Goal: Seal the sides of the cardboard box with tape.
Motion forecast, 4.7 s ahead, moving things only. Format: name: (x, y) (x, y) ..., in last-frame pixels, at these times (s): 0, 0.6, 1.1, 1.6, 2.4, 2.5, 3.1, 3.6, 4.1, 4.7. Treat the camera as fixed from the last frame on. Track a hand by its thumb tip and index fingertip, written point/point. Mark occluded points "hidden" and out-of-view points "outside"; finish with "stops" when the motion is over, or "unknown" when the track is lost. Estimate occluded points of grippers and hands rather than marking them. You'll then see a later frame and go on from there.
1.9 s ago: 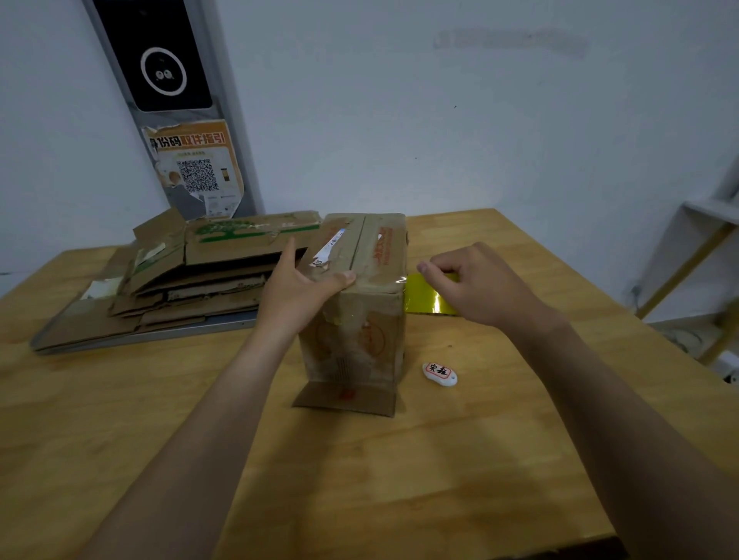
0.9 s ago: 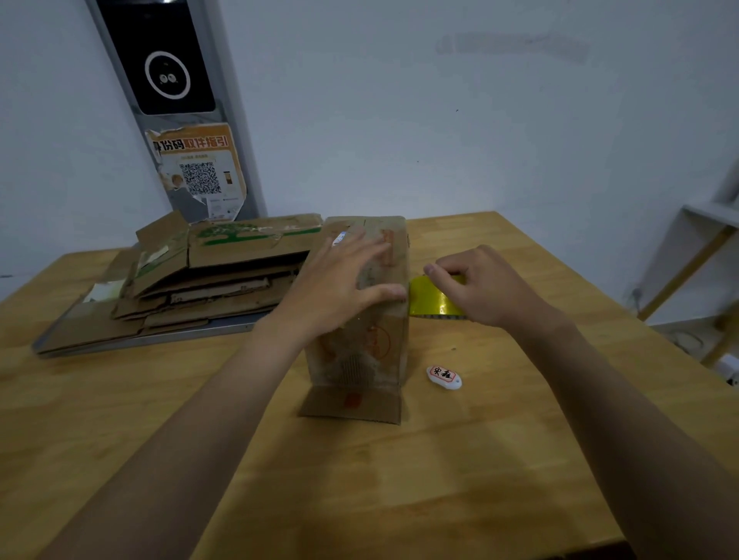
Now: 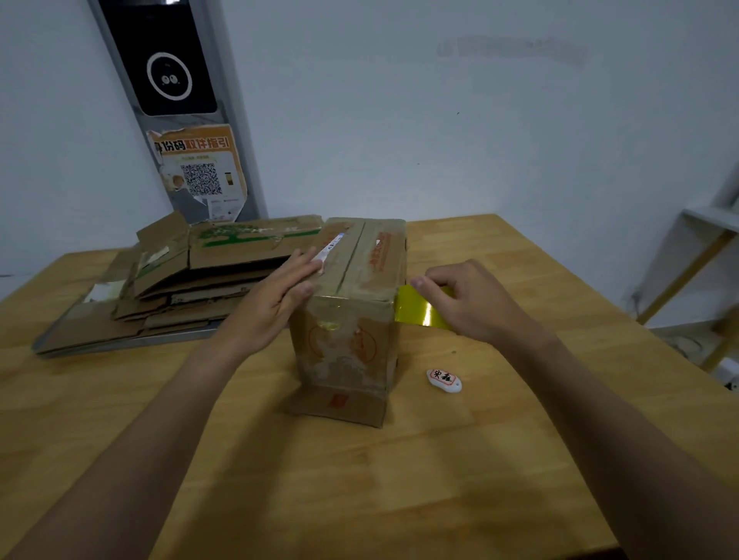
brown cardboard box with red print: (350, 314) (319, 319) (318, 318) (321, 314) (340, 295) (342, 279) (318, 265) (329, 266) (325, 262) (332, 260)
yellow tape roll: (423, 307) (361, 335) (358, 330) (380, 353) (375, 348) (377, 334) (364, 320) (350, 314) (356, 296) (316, 295)
left hand: (307, 283)/(319, 261) (315, 292)/(328, 271) (317, 296)/(326, 272) (256, 342)/(198, 321) (293, 357)/(285, 347) (279, 331)/(280, 319) (253, 148)/(261, 141) (313, 203)/(318, 199) (384, 306)/(353, 271) (365, 264)/(351, 251)
right hand: (414, 274)/(441, 304) (343, 320)/(370, 341) (333, 308)/(369, 336) (336, 321)/(358, 291) (335, 303)/(327, 251) (346, 279)/(332, 228) (369, 252)/(371, 222) (366, 253)/(358, 233) (368, 252)/(362, 238) (363, 234)/(368, 234)

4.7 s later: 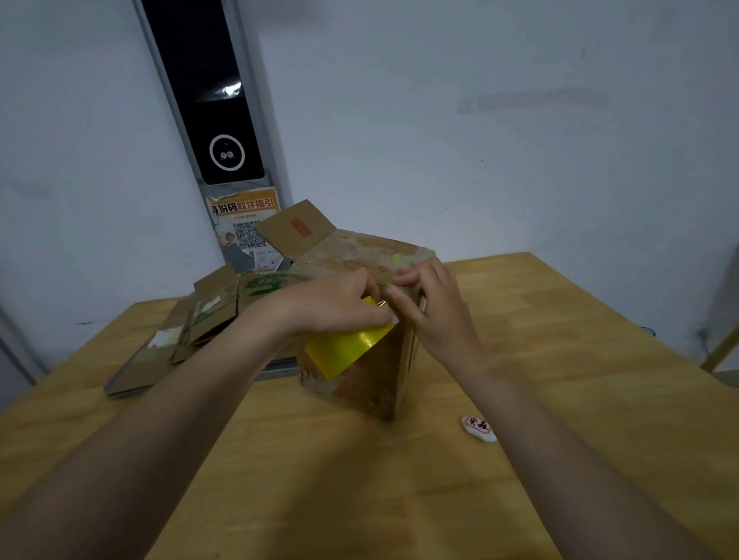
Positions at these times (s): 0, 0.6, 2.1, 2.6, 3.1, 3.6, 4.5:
yellow tape roll: (349, 343) (314, 358) (325, 361) (317, 366) (307, 368) (309, 385) (316, 330)
small white oval cutter: (480, 428) (480, 428) (408, 314) (368, 318) (393, 366) (459, 436) (459, 436)
left hand: (393, 314)/(381, 301) (360, 331)/(356, 341) (364, 314)/(363, 338) (346, 317)/(351, 338) (332, 326)/(348, 347) (338, 331)/(349, 355) (334, 292)/(303, 284)
right hand: (391, 286)/(396, 285) (381, 292)/(397, 285) (387, 308)/(404, 323) (354, 309)/(375, 318) (377, 361)/(394, 368) (448, 383)/(439, 351) (378, 298)/(379, 271)

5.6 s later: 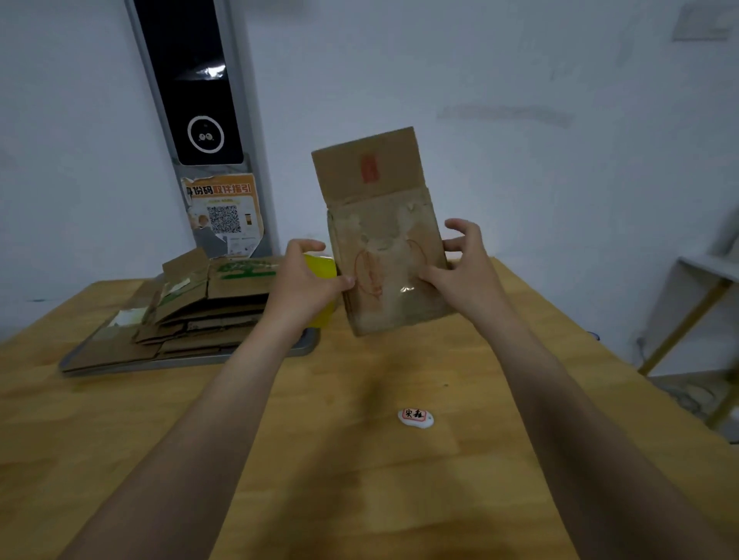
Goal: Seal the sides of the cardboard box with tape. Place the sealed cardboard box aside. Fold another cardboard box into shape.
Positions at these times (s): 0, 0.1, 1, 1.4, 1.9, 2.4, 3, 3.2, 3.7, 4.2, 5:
brown cardboard box with red print: (387, 248) (393, 278) (407, 310) (406, 309) (412, 306) (423, 299) (466, 264) (467, 256) stops
yellow tape roll: (316, 289) (323, 317) (349, 308) (344, 312) (344, 313) (369, 301) (433, 260) (436, 252) (387, 248) (225, 261) (195, 284)
cardboard box with green print: (225, 284) (225, 284) (225, 284) (225, 284) (225, 284) (225, 284) (225, 284) (225, 284) (225, 284) (225, 284) (224, 248)
left hand: (352, 267)/(322, 246) (345, 270)/(331, 274) (366, 267)/(351, 274) (359, 280)/(359, 277) (362, 283)/(363, 277) (398, 281)/(388, 277) (452, 241)/(444, 238) (455, 235)/(447, 233) (406, 257)/(399, 244) (266, 275)/(263, 250) (223, 298)/(223, 274)
right hand: (418, 260)/(444, 224) (446, 271)/(450, 242) (453, 274)/(447, 293) (459, 289)/(473, 236) (453, 282)/(453, 275) (463, 277)/(480, 255) (496, 245)/(502, 238) (496, 238)/(501, 233) (462, 263)/(470, 249) (341, 290)/(347, 267) (309, 292)/(309, 273)

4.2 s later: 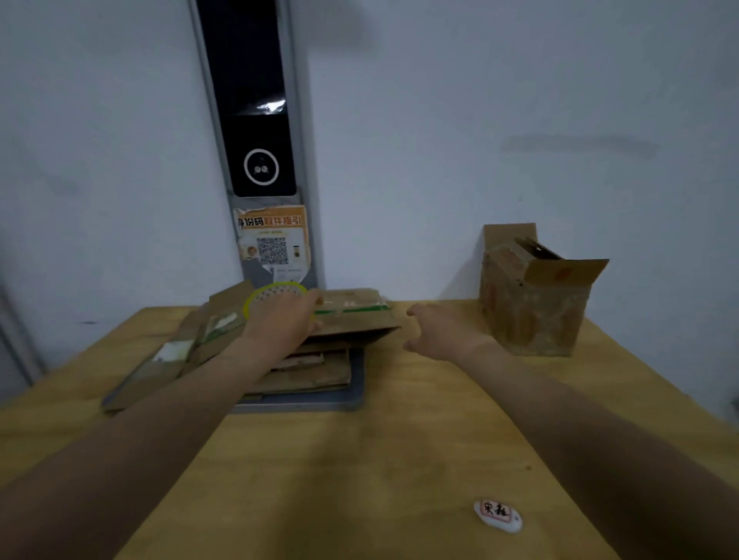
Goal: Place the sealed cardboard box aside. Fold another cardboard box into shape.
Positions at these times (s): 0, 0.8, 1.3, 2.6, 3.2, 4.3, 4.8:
yellow tape roll: (277, 305) (242, 323) (244, 295) (211, 378) (197, 390) (240, 399) (267, 388)
cardboard box with green print: (323, 316) (303, 319) (320, 310) (335, 437) (359, 432) (373, 427) (375, 418)
left hand: (320, 321)/(317, 292) (270, 340)/(271, 314) (276, 304)/(274, 282) (274, 361)/(260, 351) (255, 372)/(250, 365) (312, 382)/(284, 353) (299, 423)/(294, 376)
right hand: (403, 342)/(407, 314) (360, 336)/(360, 314) (365, 313)/(396, 276) (304, 475)/(302, 386) (286, 473)/(331, 460) (309, 471)/(325, 427) (393, 398)/(387, 358)

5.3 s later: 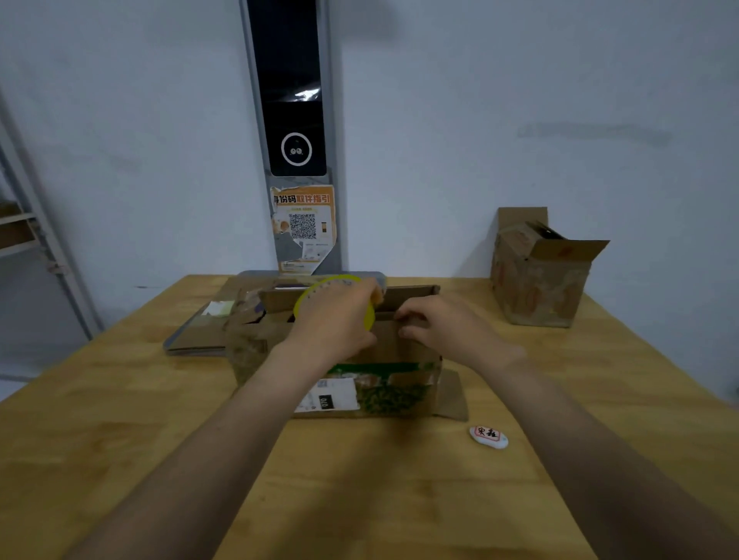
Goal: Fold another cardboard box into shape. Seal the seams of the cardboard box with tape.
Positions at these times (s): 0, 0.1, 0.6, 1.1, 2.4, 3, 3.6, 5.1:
yellow tape roll: (334, 307) (344, 310) (338, 311) (332, 303) (300, 325) (388, 320) (375, 319) (393, 317)
cardboard box with green print: (341, 358) (339, 361) (333, 362) (335, 360) (383, 374) (400, 377) stops
left hand: (372, 335)/(377, 297) (382, 340)/(388, 300) (375, 338)/(382, 311) (371, 336)/(371, 303) (339, 339)/(335, 319) (380, 283)/(381, 285) (354, 295)/(361, 309) (322, 314)/(318, 312)
right hand: (400, 328)/(391, 321) (419, 319)/(398, 319) (430, 308)/(401, 300) (422, 304)/(413, 298) (443, 336)/(440, 339) (446, 340)/(455, 327) (370, 308)/(375, 319) (407, 314)/(405, 302)

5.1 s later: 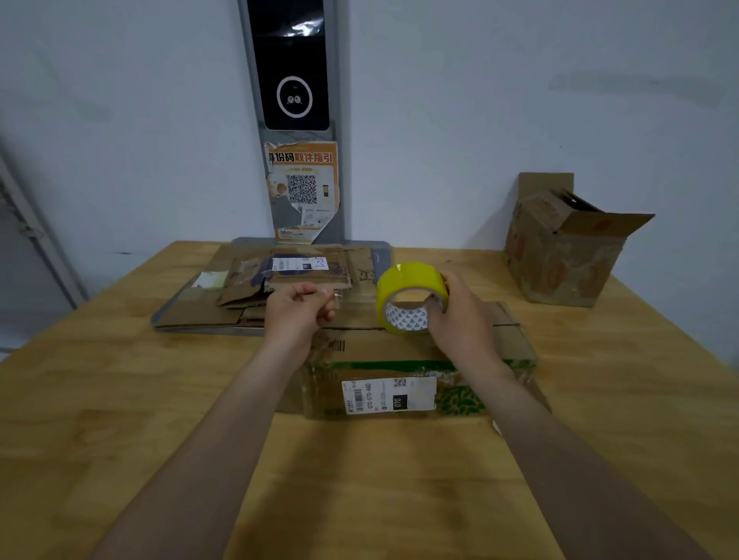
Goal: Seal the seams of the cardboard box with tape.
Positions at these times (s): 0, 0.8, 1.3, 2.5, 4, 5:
yellow tape roll: (412, 298) (412, 299) (399, 303) (399, 303) (447, 297) (378, 304)
cardboard box with green print: (418, 363) (418, 363) (418, 363) (418, 366) (410, 361) (351, 368)
left hand: (330, 292)/(325, 290) (281, 307)/(270, 304) (282, 332)/(274, 333) (334, 333)/(331, 330) (368, 349)/(334, 304) (362, 350)/(320, 300)
right hand: (429, 294)/(426, 280) (433, 293)/(434, 277) (424, 298)/(422, 275) (421, 305)/(425, 277) (462, 291)/(456, 296) (397, 298)/(397, 297)

